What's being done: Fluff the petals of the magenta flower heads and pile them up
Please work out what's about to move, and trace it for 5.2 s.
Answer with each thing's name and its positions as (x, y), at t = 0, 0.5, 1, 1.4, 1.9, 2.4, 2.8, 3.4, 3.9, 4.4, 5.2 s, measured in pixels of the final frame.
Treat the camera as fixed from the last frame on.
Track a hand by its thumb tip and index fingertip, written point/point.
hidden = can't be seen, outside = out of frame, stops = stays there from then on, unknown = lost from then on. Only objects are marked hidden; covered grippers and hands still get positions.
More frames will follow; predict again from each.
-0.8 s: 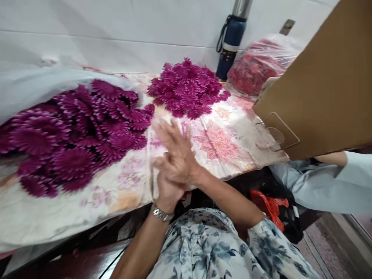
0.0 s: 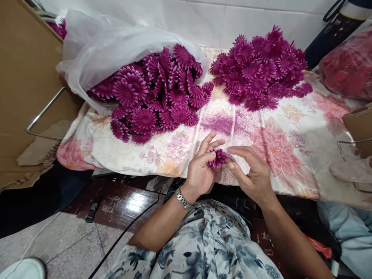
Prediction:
stack of magenta flower heads: (217, 159) (216, 154) (217, 152) (217, 158) (210, 155) (211, 152) (209, 153) (212, 156) (210, 155) stops
single magenta flower head: hidden hidden hidden (241, 125) (233, 114) (233, 114) (233, 114) (233, 114) (233, 114) hidden hidden
left hand: (218, 154)/(217, 134) (215, 150)/(219, 145) (220, 157)/(221, 143) (216, 155)/(218, 144) (214, 154)/(215, 143) (213, 153)/(212, 142) (215, 154)/(213, 143) (215, 156)/(214, 145) (214, 154)/(214, 144) (213, 153)/(212, 144) (210, 153)/(211, 145)
right hand: (227, 164)/(224, 154) (221, 167)/(219, 153) (221, 155)/(220, 156) (244, 126)/(242, 128) (213, 156)/(214, 156) (220, 143)/(221, 134) (217, 151)/(214, 153) (218, 148)/(218, 151) (211, 156)/(213, 158) (228, 133)/(231, 124) (210, 155)/(213, 154)

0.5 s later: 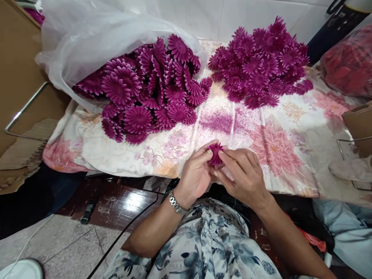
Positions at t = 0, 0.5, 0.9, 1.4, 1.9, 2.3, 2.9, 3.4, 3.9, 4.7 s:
single magenta flower head: hidden hidden (242, 125) (234, 113) (234, 113) (234, 113) (234, 113) (234, 113) hidden hidden
left hand: (215, 151)/(219, 145) (221, 159)/(222, 144) (216, 157)/(218, 145) (214, 156)/(215, 144) (213, 155)/(212, 142) (215, 155)/(213, 144) (215, 158)/(214, 145) (214, 156)/(214, 145) (212, 155)/(212, 145) (210, 154)/(210, 145)
right hand: (221, 169)/(219, 154) (221, 156)/(220, 158) (246, 126)/(243, 128) (212, 157)/(214, 157) (220, 144)/(221, 134) (217, 152)/(213, 154) (218, 149)/(218, 152) (211, 157)/(213, 160) (229, 134)/(231, 123) (210, 157)/(212, 156)

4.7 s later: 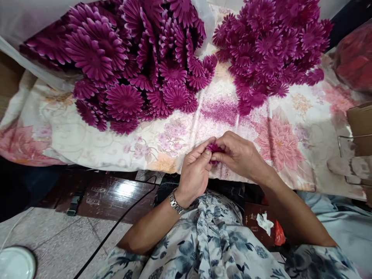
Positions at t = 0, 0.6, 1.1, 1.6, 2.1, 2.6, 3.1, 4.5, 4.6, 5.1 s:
single magenta flower head: hidden hidden hidden hidden (223, 143) (224, 108) stops
right hand: (216, 152)/(218, 151) (220, 144)/(223, 140) (238, 124)/(242, 112) (242, 118)/(243, 113) (230, 132)/(230, 136) (217, 150)/(222, 154) (242, 118)/(242, 113) (223, 144)/(226, 142) (217, 150)/(222, 153) (245, 116)/(244, 108)

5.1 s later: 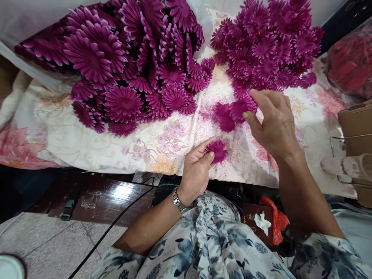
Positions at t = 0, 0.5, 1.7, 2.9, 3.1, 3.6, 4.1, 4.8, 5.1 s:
left hand: (220, 152)/(219, 138) (221, 153)/(219, 140) (218, 151)/(218, 139) (222, 149)/(220, 140) (222, 150)/(218, 139) (218, 149)/(217, 138) (223, 151)/(217, 144) (221, 145)/(216, 142) (220, 146)/(215, 141)
right hand: (243, 118)/(242, 110) (224, 142)/(223, 145) (225, 143)/(227, 140) (219, 149)/(218, 152) (226, 149)/(216, 148) (221, 150)/(220, 138) (221, 152)/(217, 139) (219, 147)/(222, 149) (237, 132)/(235, 134)

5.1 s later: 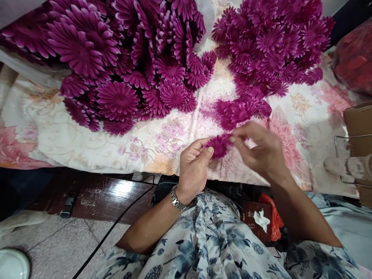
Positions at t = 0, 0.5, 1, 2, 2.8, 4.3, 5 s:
stack of magenta flower heads: (216, 146) (216, 147) (217, 147) (217, 148) (219, 148) (216, 146) (227, 153)
left hand: (220, 146)/(216, 141) (223, 147)/(220, 142) (220, 145)/(219, 142) (217, 146)/(218, 149) (217, 148)/(217, 149) (219, 148)/(221, 149) (220, 157)/(218, 150)
right hand: (239, 132)/(237, 134) (218, 147)/(219, 153) (237, 128)/(240, 119) (225, 143)/(227, 139) (216, 151)/(223, 151) (216, 159)/(219, 148) (231, 149)/(237, 156)

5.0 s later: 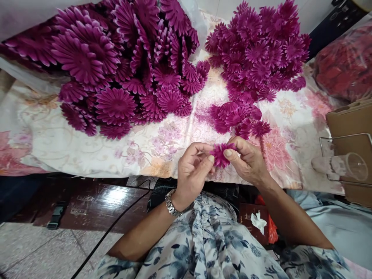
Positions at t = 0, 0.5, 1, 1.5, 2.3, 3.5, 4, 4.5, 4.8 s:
stack of magenta flower heads: (221, 154) (224, 159) (228, 111) hidden hidden hidden hidden hidden hidden
stack of magenta flower heads: hidden hidden hidden (167, 102) (167, 105) (151, 147) (212, 155) (263, 162) (257, 160)
left hand: (214, 158)/(212, 152) (219, 157)/(217, 165) (226, 115)/(232, 102) (172, 141)/(178, 140) (166, 118)/(162, 110) (131, 121)/(152, 136) (198, 129)/(207, 160) (245, 136)/(273, 152) (246, 136)/(269, 145)
right hand: (224, 150)/(231, 157) (228, 161)/(236, 162) (259, 112)/(257, 104) (174, 101)/(175, 97) (177, 110)/(175, 105) (178, 122)/(181, 118) (317, 161)/(313, 155) unknown

